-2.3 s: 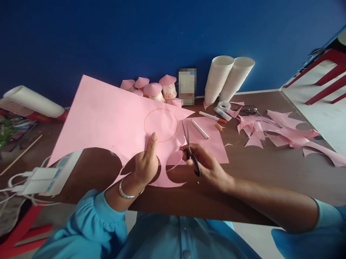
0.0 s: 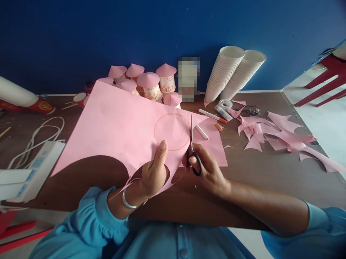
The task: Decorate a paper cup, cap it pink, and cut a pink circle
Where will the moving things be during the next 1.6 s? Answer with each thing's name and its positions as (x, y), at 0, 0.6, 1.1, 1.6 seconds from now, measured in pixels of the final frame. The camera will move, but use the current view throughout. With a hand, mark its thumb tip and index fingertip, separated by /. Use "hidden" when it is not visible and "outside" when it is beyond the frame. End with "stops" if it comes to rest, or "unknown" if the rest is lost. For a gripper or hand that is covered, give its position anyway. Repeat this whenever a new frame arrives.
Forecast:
pink paper sheet with drawn circle and cutouts: (131, 128) (130, 125) (128, 121) (126, 119)
left hand: (161, 151)/(166, 138) (158, 153)/(160, 138) (157, 149)/(157, 134) (156, 147)/(156, 131)

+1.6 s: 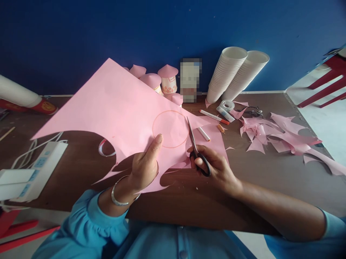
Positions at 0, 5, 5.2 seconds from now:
pink paper sheet with drawn circle and cutouts: (128, 120) (149, 111) (150, 111)
left hand: (157, 149)/(157, 132) (155, 137)/(146, 139) (152, 137)/(143, 139)
right hand: (194, 157)/(189, 156) (189, 166)/(195, 172) (189, 166)/(193, 170)

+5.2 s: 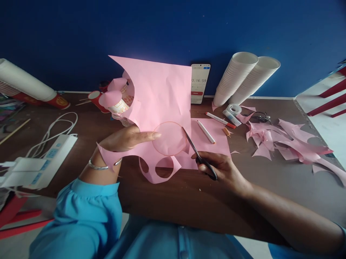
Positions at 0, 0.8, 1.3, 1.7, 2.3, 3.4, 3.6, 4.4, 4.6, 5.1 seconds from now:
pink paper sheet with drawn circle and cutouts: (159, 110) (172, 124) (171, 119) (174, 116) hidden (193, 118) stops
black-handled scissors: (197, 154) (199, 156) (198, 163) (197, 165) (206, 160) (212, 154) (212, 154) (211, 155) stops
left hand: (160, 135)/(150, 136) (192, 205)/(194, 190) (163, 138)/(172, 153) (164, 137)/(170, 140) unknown
right hand: (195, 165)/(198, 171) (197, 167)/(193, 165) (197, 177)/(193, 174) (195, 181)/(194, 177) (202, 177)/(197, 164) (213, 167)/(202, 164) (213, 167)/(202, 162) (213, 168)/(201, 164) (213, 168)/(201, 163) (211, 168)/(200, 160)

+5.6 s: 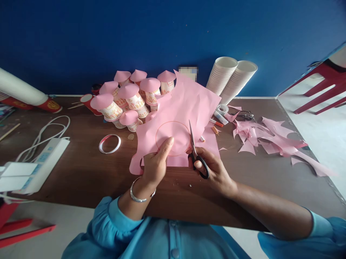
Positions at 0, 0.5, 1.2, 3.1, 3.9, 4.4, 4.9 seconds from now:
pink paper sheet with drawn circle and cutouts: (180, 118) (179, 119) (178, 120) (177, 120) hidden hidden (187, 122)
left hand: (163, 146)/(175, 138) (158, 147)/(170, 137) (158, 145)/(168, 137) (155, 138)/(156, 128) unknown
right hand: (194, 161)/(187, 158) (193, 162)/(187, 158) (191, 162)/(187, 162) (187, 165)/(185, 165) (188, 165)/(184, 161) (190, 158)/(187, 159) (190, 153)/(187, 154)

